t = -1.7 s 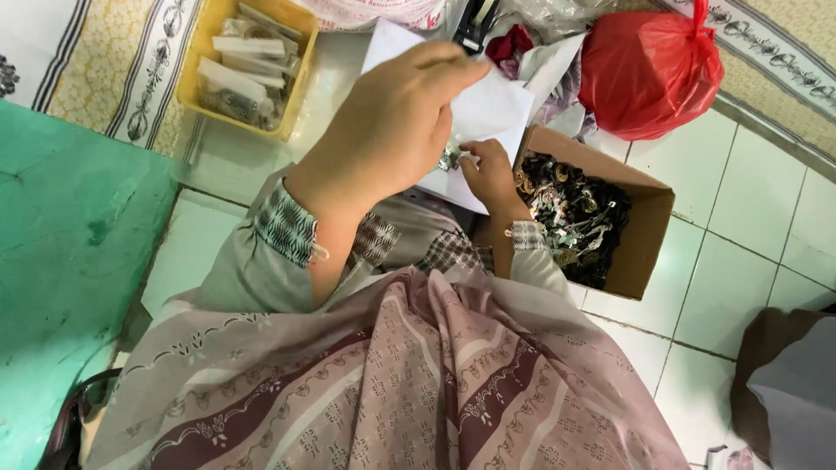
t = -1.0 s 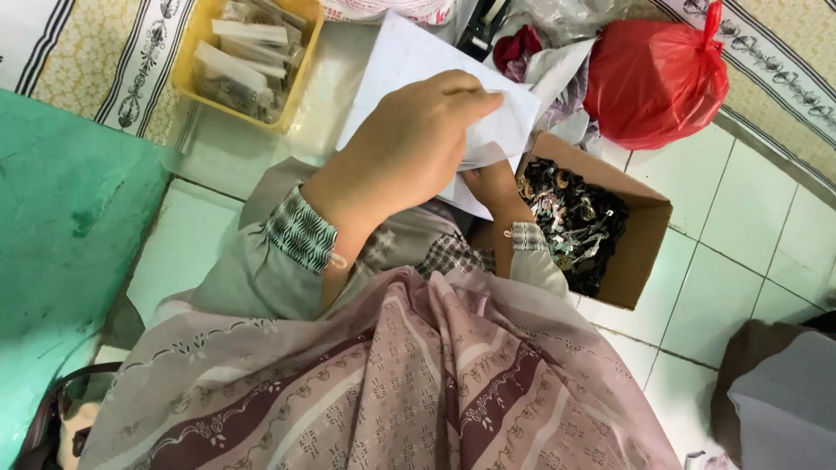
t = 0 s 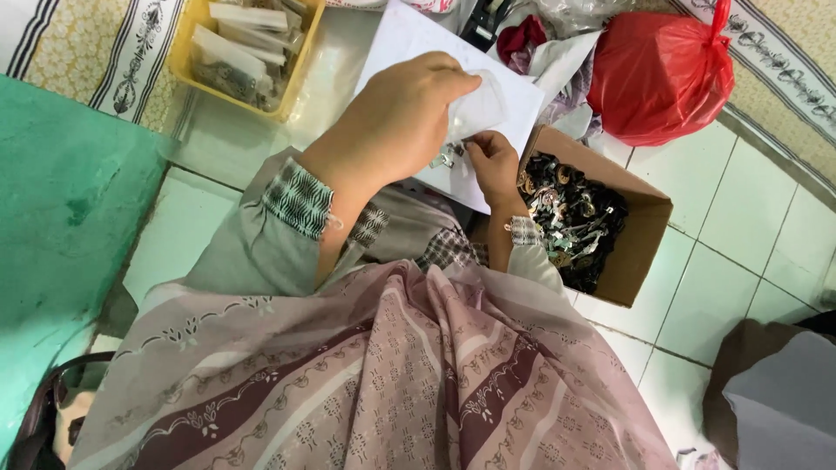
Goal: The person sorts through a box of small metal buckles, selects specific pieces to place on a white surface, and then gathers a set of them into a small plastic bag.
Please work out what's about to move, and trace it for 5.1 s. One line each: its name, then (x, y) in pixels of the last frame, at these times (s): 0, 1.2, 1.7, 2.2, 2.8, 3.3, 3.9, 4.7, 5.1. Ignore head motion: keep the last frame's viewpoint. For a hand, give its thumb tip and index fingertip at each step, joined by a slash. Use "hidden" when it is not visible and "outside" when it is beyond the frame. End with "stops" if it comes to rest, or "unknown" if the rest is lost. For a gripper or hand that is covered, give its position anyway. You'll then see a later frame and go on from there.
small clear plastic bag: (474, 108) (462, 128) (475, 113) (480, 103) (464, 102) (461, 110) (469, 75) (451, 92) (450, 98)
small metal buckle: hidden hidden hidden (455, 145) (508, 108) (462, 116) hidden hidden hidden
small metal buckle: hidden hidden hidden hidden hidden hidden hidden (455, 129) (497, 88)
left hand: (438, 107)/(476, 82) (441, 121)/(473, 108) (439, 100)/(479, 76) (444, 97)/(484, 70) (425, 93)/(466, 74) (433, 104)/(470, 81) (432, 72)/(470, 50) (415, 87)/(451, 62) (412, 95)/(449, 73)
right hand: (470, 146)/(471, 141) (476, 120)/(460, 114) (459, 147)/(463, 147) (456, 149)/(464, 155) (513, 116)/(530, 109) (473, 113)/(483, 92) (449, 123)/(450, 105) (465, 123)/(467, 123) (508, 102)/(511, 93)

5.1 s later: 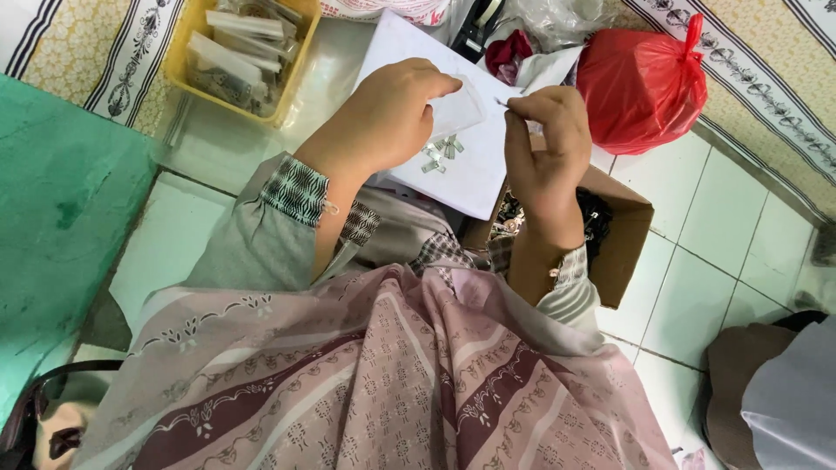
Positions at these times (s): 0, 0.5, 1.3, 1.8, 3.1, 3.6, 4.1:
small clear plastic bag: (456, 111) (482, 113) (470, 115) (466, 119) (474, 131) stops
left hand: (421, 107)/(456, 87) (441, 106)/(487, 73) (434, 112)/(476, 81) (428, 113)/(469, 89) (438, 126)/(477, 106) stops
right hand: (511, 115)/(515, 106) (524, 114)/(522, 102) (453, 140)/(460, 142) (456, 136)/(460, 138) (462, 150)/(467, 145) (464, 152)/(474, 146) (493, 128)/(497, 121)

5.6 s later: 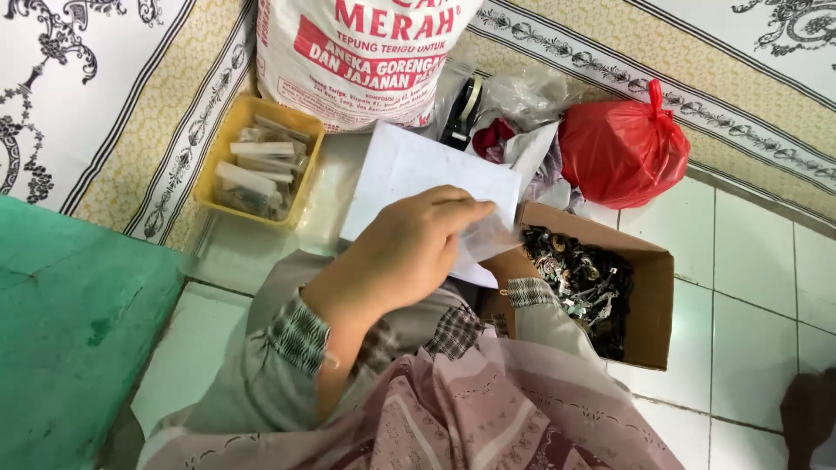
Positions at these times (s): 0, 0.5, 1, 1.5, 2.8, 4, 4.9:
small clear plastic bag: (487, 235) (461, 226) (457, 215) (452, 222) (451, 202) (434, 201) (430, 208)
left hand: (450, 226)/(491, 206) (434, 224)/(463, 201) (424, 211)/(459, 184) (419, 214)/(455, 192) (417, 194)/(448, 170) (403, 204)/(433, 175) (401, 211)/(426, 182)
right hand: (466, 216)/(466, 209) (505, 210)/(517, 198) (508, 187)/(502, 180) (444, 225)/(449, 222) (460, 236)/(462, 234) (480, 188)/(481, 183) (441, 219)/(449, 212)

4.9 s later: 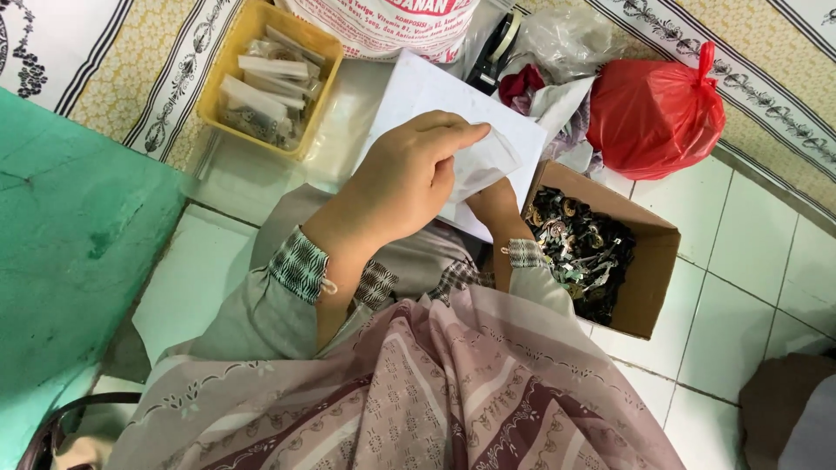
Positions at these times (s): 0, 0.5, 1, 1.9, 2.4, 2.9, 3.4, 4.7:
small clear plastic bag: (482, 162) (467, 172) (476, 165) (472, 159) (466, 187) (478, 156) (462, 161) (466, 183)
small metal buckle: hidden hidden hidden (480, 186) (464, 176) hidden hidden hidden
left hand: (448, 161)/(484, 130) (442, 164)/(470, 141) (442, 158)/(479, 131) (438, 159)/(472, 129) (447, 171)/(473, 151) (441, 152)/(479, 125) (426, 154)/(463, 124) (435, 171)/(470, 148)
right hand: (465, 176)/(474, 169) (512, 158)/(523, 155) (540, 134)/(540, 125) (472, 183)/(473, 178) (492, 163)/(466, 161) (483, 144)/(481, 146) (439, 151)/(443, 148) (503, 163)/(502, 151)

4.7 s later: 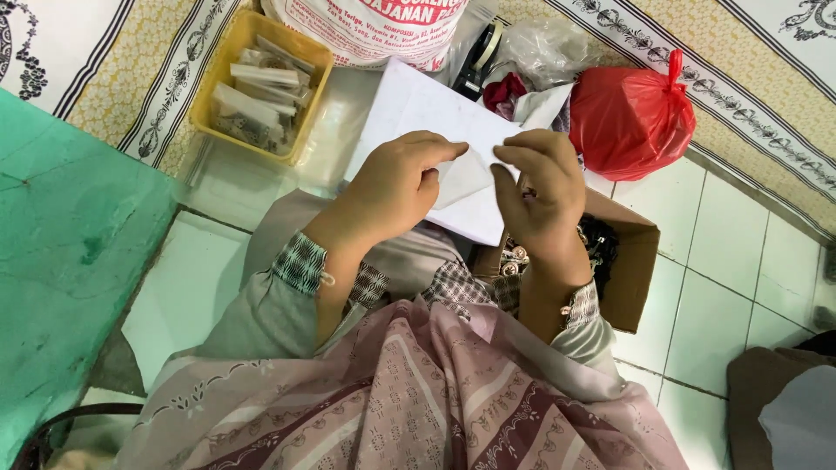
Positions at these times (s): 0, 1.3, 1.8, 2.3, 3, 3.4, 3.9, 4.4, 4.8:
small clear plastic bag: (461, 179) (483, 220) (507, 266) (486, 260) (515, 294) (518, 282) (519, 320) (528, 315) (511, 300)
left hand: (431, 168)/(464, 145) (455, 207)/(484, 188) (490, 247)/(529, 246) (461, 287)/(468, 243) (468, 308)/(478, 300) (487, 316)/(502, 309) (506, 304)/(503, 310) (498, 319)/(500, 316) (486, 309)/(489, 308)
right hand: (496, 159)/(494, 147) (513, 206)/(505, 208) (530, 278)/(531, 277) (538, 274)/(554, 294) (613, 309)/(633, 348) (550, 310)/(553, 301) (529, 328)/(528, 332) (580, 315)/(572, 312) (541, 316)/(577, 274)

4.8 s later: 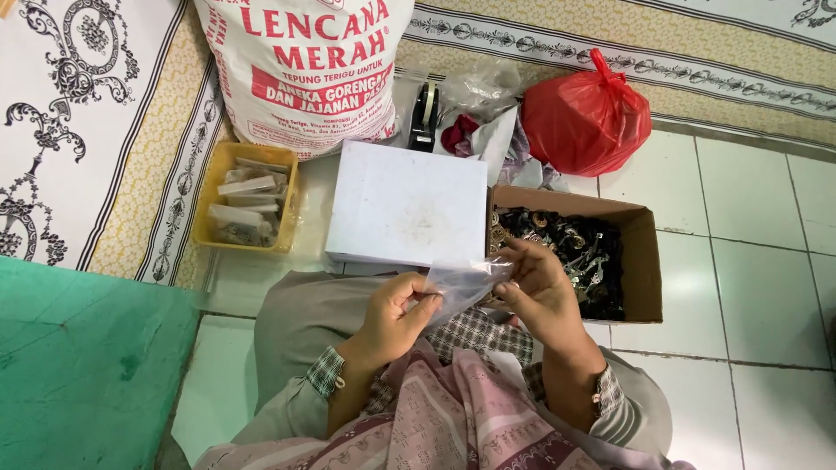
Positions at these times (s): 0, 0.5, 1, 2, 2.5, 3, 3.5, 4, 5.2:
small clear plastic bag: (460, 283) (441, 181) (407, 225) (404, 223) (401, 221) (401, 219) (402, 222) (410, 235) (408, 232)
left hand: (438, 298)/(441, 297) (419, 167)/(421, 165) (393, 273)/(393, 266) (393, 268)/(393, 268) (409, 268)/(407, 266) (403, 265)/(402, 269) (401, 263)/(400, 266) (415, 227)/(427, 206) (409, 256)/(431, 237)
right hand: (496, 289)/(513, 241) (468, 180)/(474, 170) (438, 271)/(431, 264) (430, 269)/(434, 253) (426, 266)/(434, 255) (418, 281)/(417, 257) (424, 278)/(421, 266) (424, 274)/(422, 268) (424, 270)/(422, 263)

